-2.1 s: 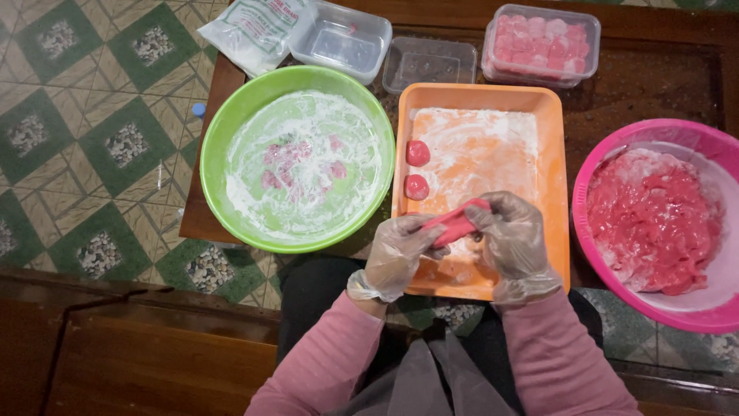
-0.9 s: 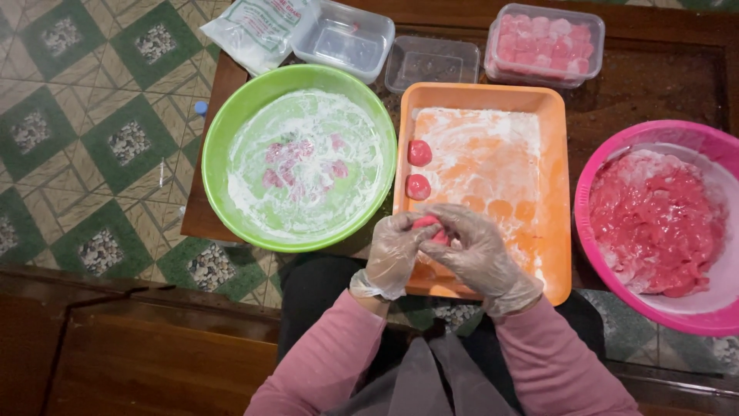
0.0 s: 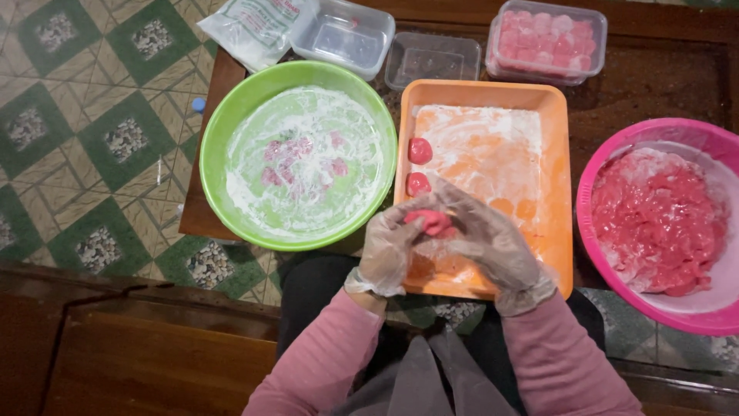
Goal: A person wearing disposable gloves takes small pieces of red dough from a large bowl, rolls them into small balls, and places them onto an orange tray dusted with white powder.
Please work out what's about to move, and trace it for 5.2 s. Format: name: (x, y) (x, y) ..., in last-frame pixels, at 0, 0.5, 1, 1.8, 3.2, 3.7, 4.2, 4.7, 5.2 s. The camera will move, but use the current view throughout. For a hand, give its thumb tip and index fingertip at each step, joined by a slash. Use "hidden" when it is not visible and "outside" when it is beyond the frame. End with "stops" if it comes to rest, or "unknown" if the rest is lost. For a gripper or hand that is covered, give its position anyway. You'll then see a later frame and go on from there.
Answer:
small piece of red dough: (431, 222) (430, 227) (452, 220) (430, 216) (451, 229) (451, 209) (470, 220) (471, 339) outside
left hand: (433, 218)/(435, 202) (439, 225)/(436, 201) (420, 208)/(420, 191) (435, 216)/(429, 187) (476, 232)/(474, 208) (480, 212)/(469, 203) (459, 215)/(460, 211) (475, 347)/(470, 332) outside
right hand: (434, 250)/(442, 195) (438, 227)/(435, 216) (480, 217)/(489, 204) (470, 215)/(481, 193) (461, 244)/(457, 226) (451, 224)/(456, 195) (485, 229)/(494, 212) (490, 363)/(501, 351) outside

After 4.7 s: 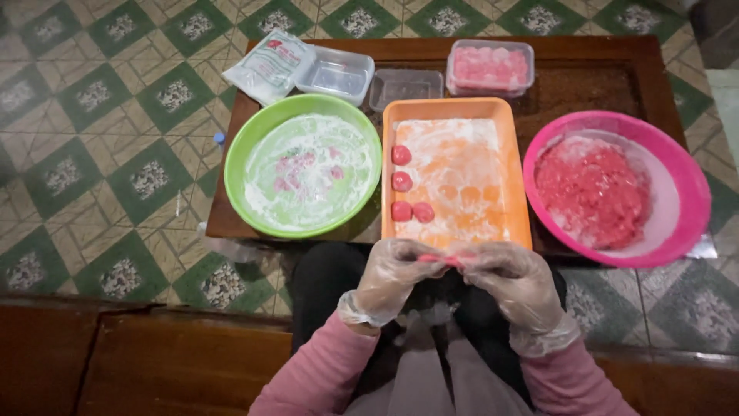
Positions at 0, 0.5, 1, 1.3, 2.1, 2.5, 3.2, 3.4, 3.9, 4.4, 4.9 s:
small piece of red dough: (445, 260) (476, 318) (482, 317) (484, 314) (480, 302) (487, 270) (481, 296) (482, 294) (485, 289) (459, 264) (469, 275)
left hand: (448, 265)/(444, 257) (457, 320)/(457, 308) (523, 348)/(511, 307) (508, 326)/(497, 293) (460, 292)/(466, 285) (442, 264)/(449, 255) (477, 274)/(483, 271) (472, 288)/(475, 288) (457, 283)/(463, 279) (482, 267)/(482, 249) (481, 300)/(476, 296)
right hand: (461, 278)/(468, 265) (514, 337)/(517, 318) (480, 324)/(495, 282) (484, 329)/(477, 291) (504, 309)/(498, 281) (520, 275)/(522, 247) (444, 304)/(445, 258) (454, 305)/(449, 279) (504, 306)/(500, 275) (463, 284)/(470, 253) (451, 307)/(441, 286)

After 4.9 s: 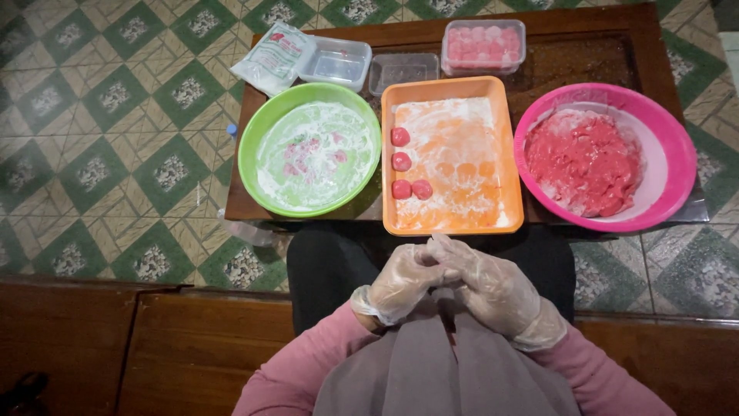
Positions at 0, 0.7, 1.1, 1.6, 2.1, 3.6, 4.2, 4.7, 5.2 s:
small piece of red dough: (455, 247) (469, 259) (437, 242) (439, 261) (462, 257) (513, 228) (498, 242) (467, 241) (437, 172)
left hand: (465, 268)/(461, 266) (438, 258)/(448, 252) (453, 247)/(452, 234) (450, 264)/(451, 265) (429, 246)/(440, 246) (366, 194)/(353, 177) (360, 164)/(341, 141) (309, 126)/(315, 130) (429, 159)/(435, 159)
right hand: (438, 275)/(428, 257) (485, 268)/(485, 243) (459, 268)/(454, 226) (446, 277)/(440, 258) (484, 263)/(487, 249) (512, 232)/(510, 216) (502, 247)/(501, 231) (471, 244)/(468, 230) (427, 199)/(440, 155)

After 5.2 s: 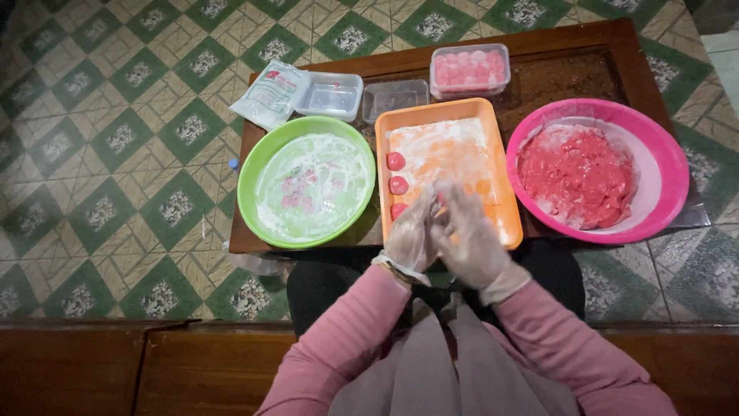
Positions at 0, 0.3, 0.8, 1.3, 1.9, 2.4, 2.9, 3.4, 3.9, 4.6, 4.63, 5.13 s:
small piece of red dough: (440, 201) (430, 220) (429, 230) hidden hidden hidden (441, 226) (446, 232) (453, 241) (453, 227) (450, 228) (448, 239)
left hand: (431, 188)/(438, 188) (430, 198)/(430, 202) (399, 184)/(441, 173) (394, 184)/(441, 172) (386, 186)/(427, 173) (388, 183)/(439, 182) (430, 206)/(422, 220) (452, 229)/(451, 218) (449, 240)/(449, 233) (464, 232)/(463, 217) (464, 231)/(463, 216) (454, 242)/(454, 230)
right hand: (432, 228)/(442, 185) (461, 229)/(451, 220) (453, 236)/(452, 196) (436, 207)/(439, 177) (426, 215)/(435, 186) (432, 252)/(438, 222) (434, 247)/(437, 213) (442, 243)/(441, 230) (462, 245)/(463, 230) (455, 237)/(459, 224) (451, 242)/(454, 228) (450, 251)/(451, 233)

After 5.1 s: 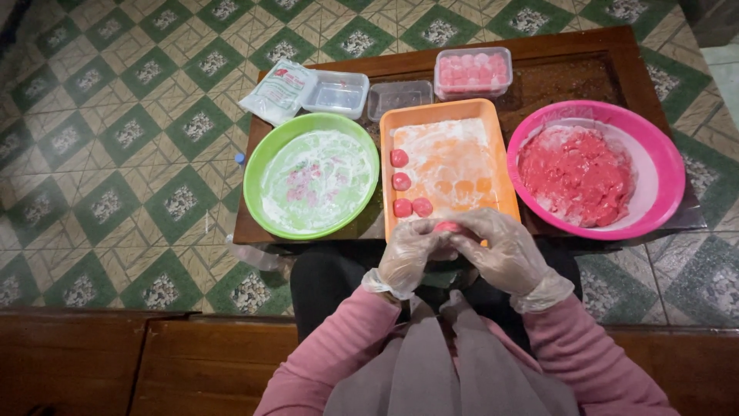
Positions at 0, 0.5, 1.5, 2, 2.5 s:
small piece of red dough: (448, 228) (442, 230) hidden hidden (451, 245)
left hand: (454, 232)/(453, 221) (449, 236)/(445, 216) (444, 212)/(464, 207) (466, 245)/(454, 220) (471, 250)/(459, 235)
right hand: (450, 238)/(450, 221) (460, 239)/(456, 219) (438, 214)/(437, 183) (441, 222)/(433, 186) (429, 240)/(428, 211)

